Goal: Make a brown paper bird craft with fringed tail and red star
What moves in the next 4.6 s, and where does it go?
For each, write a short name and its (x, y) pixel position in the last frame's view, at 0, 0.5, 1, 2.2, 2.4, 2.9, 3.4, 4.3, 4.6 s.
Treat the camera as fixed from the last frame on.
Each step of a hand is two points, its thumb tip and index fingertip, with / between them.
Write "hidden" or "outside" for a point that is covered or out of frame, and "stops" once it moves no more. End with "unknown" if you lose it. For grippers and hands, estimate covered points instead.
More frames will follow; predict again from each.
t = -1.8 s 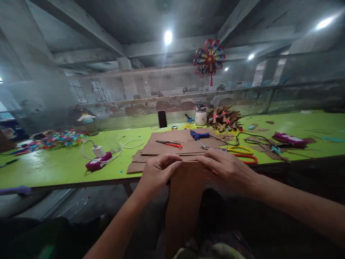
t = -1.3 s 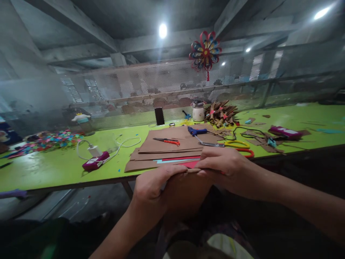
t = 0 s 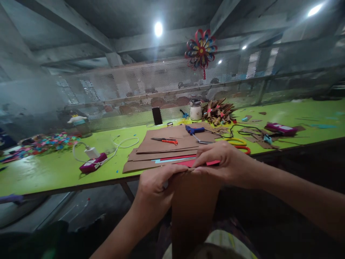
long brown paper strip: (193, 209) (193, 208) (194, 208) (189, 203) (189, 202) (191, 204) (193, 204) stops
left hand: (182, 178)/(189, 172) (186, 175)/(190, 171) (186, 174)/(189, 170) (186, 172)/(188, 172) (183, 172)/(186, 170) (179, 176)/(185, 174) (182, 170)/(185, 171) (181, 180)/(186, 184) (174, 178)/(179, 183)
right hand: (195, 172)/(192, 174) (195, 171)/(193, 175) (195, 168)/(194, 172) (197, 170)/(196, 171) (202, 169)/(200, 168) (201, 171)/(202, 171) (200, 169)/(204, 172) (201, 173)/(202, 181) (203, 172)/(205, 174)

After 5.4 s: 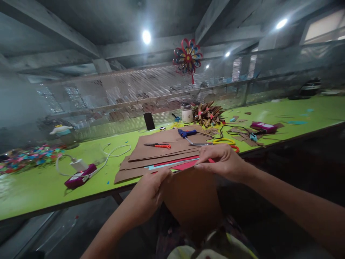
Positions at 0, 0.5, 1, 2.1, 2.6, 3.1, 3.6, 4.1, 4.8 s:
long brown paper strip: (194, 203) (197, 197) (198, 200) (193, 195) (185, 197) (190, 203) (189, 205) (185, 205) (189, 203)
left hand: (169, 180)/(170, 188) (181, 171)/(181, 177) (183, 172)/(176, 182) (170, 165)/(167, 175) (174, 178)/(172, 171) (173, 172)/(178, 164) (176, 171)/(181, 163) (176, 174)/(182, 167) (178, 175)/(184, 168)
right hand: (197, 168)/(199, 170) (196, 164)/(197, 165) (195, 163)/(195, 168) (204, 144)/(197, 153) (201, 164)/(200, 162) (201, 162)/(202, 166) (199, 162)/(201, 166) (202, 159)/(194, 164) (208, 158)/(203, 160)

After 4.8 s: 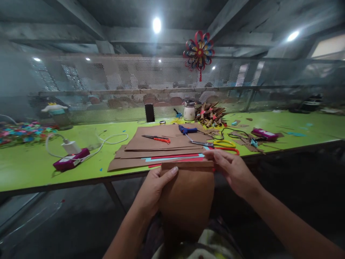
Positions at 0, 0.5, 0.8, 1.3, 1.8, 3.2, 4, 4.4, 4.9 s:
long brown paper strip: (187, 200) (184, 199) (184, 198) (183, 194) (181, 160) (176, 181) (175, 174) (175, 171) (175, 168)
left hand: (179, 170)/(185, 164) (176, 169)/(183, 161) (174, 169)/(182, 164) (158, 158)/(160, 159) (176, 165)/(179, 170) (165, 145)/(164, 149) (162, 147)/(162, 150) unknown
right hand: (212, 156)/(205, 157) (198, 165)/(196, 167) (195, 168)/(193, 166) (198, 163)/(195, 162) (178, 197)/(169, 186) (173, 146)/(173, 150) (174, 145)/(174, 148) unknown

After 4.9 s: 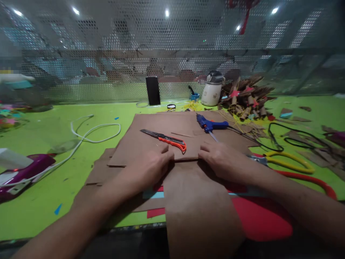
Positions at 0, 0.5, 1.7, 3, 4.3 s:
long brown paper strip: (199, 210) (201, 208) (202, 209) (217, 215) (216, 207)
left hand: (172, 163)/(172, 166) (167, 163)/(166, 166) (167, 167)/(171, 168) (189, 167)/(188, 172) (183, 165)/(173, 175)
right hand: (205, 159)/(205, 163) (205, 158)/(204, 162) (205, 160)/(204, 163) (194, 166)/(189, 167) (210, 157)/(212, 158)

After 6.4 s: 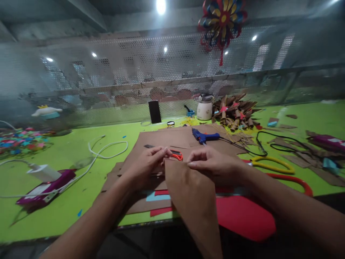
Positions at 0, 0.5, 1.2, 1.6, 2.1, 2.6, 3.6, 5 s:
long brown paper strip: (196, 201) (187, 221) (187, 224) (193, 229) (191, 222) (194, 222) (198, 205) (201, 198)
right hand: (189, 165)/(189, 169) (188, 167)/(187, 169) (190, 169)/(189, 171) (192, 168)/(192, 173) (196, 170)/(195, 172) (198, 168)/(195, 170) (198, 160)/(195, 166) (193, 165)/(197, 167)

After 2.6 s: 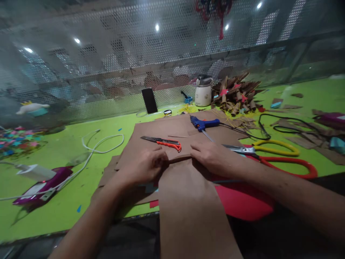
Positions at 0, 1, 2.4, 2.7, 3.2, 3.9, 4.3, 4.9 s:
long brown paper strip: (194, 210) (197, 196) (199, 189) (198, 189) (199, 188) (199, 189) (204, 190) (205, 190)
right hand: (197, 157)/(193, 159) (196, 149)/(193, 156) (191, 156)/(195, 157) (191, 149)/(194, 157) (192, 150)/(192, 154) (191, 151)/(193, 157) (196, 148)/(198, 153) (196, 147)/(199, 152)

